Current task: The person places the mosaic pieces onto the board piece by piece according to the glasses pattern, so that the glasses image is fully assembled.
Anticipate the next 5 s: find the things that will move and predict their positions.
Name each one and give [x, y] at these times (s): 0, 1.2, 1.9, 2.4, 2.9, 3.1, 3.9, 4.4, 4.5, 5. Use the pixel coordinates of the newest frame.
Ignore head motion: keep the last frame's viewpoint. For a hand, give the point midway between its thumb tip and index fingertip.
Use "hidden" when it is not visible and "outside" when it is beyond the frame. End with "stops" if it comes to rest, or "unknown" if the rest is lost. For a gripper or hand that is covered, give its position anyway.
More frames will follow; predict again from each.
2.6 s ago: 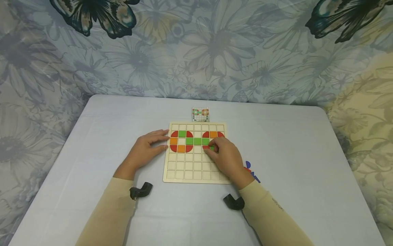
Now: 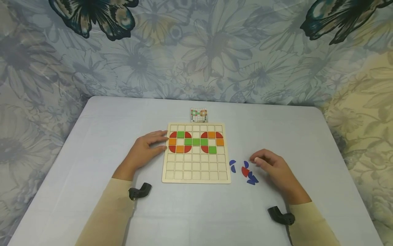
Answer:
red quarter-circle tile: [245, 172] [245, 168] [245, 167] [244, 167] [245, 167] [244, 167] [249, 162] [248, 159] stops
right hand: [258, 159] [250, 169] [251, 170] [251, 170] [250, 169] [250, 170] [252, 166] [251, 161] stops

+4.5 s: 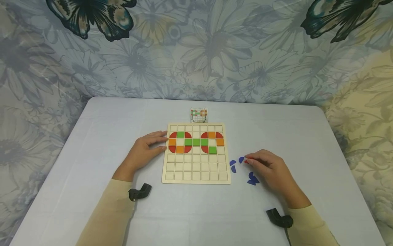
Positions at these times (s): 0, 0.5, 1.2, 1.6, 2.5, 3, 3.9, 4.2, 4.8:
red quarter-circle tile: [249, 160] [250, 158] [236, 149] [229, 147] [223, 150] stops
right hand: [252, 160] [252, 159] [240, 150] [235, 145] [229, 148] [227, 149] [229, 145] [234, 141] [253, 136]

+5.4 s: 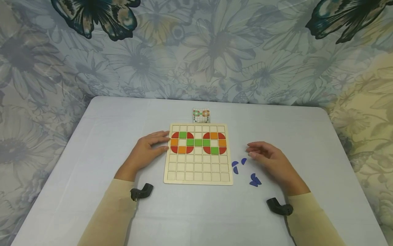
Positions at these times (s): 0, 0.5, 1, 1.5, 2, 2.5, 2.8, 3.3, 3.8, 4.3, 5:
blue semicircle tile: [244, 161] [244, 161] [243, 162] [245, 162] [246, 158] [249, 154] [251, 152] [248, 153] [241, 157] [226, 161] [202, 161]
right hand: [255, 149] [249, 159] [249, 163] [250, 163] [251, 159] [255, 155] [254, 154] [252, 154] [244, 157] [232, 162] [210, 166]

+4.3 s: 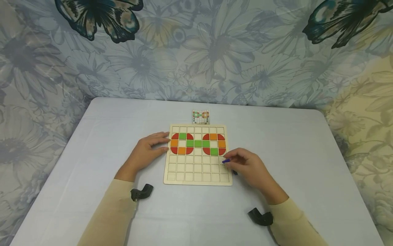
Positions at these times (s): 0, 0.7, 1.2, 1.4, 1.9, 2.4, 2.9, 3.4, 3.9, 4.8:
blue semicircle tile: [226, 161] [202, 162] [192, 160] [189, 160] [189, 149] [183, 150] [175, 159] stops
right hand: [231, 163] [210, 167] [195, 162] [191, 162] [192, 151] [186, 151] [179, 160] stops

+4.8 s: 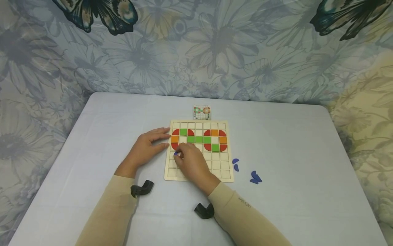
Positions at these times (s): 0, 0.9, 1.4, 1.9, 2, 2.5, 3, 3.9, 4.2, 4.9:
right hand: [180, 154] [189, 142] [209, 136] [235, 135] [240, 136] [263, 137] [246, 151] [242, 162] [242, 163] [244, 156]

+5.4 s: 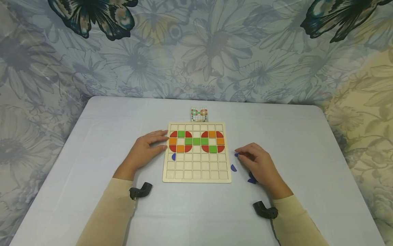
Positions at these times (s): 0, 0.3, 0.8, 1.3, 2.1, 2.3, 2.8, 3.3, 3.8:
blue semicircle tile: [236, 154] [236, 154] [235, 155] [232, 153] [219, 160] [213, 162] [197, 165] [177, 166] [170, 164]
right hand: [243, 155] [242, 155] [241, 157] [238, 155] [223, 163] [217, 165] [200, 168] [180, 169] [174, 167]

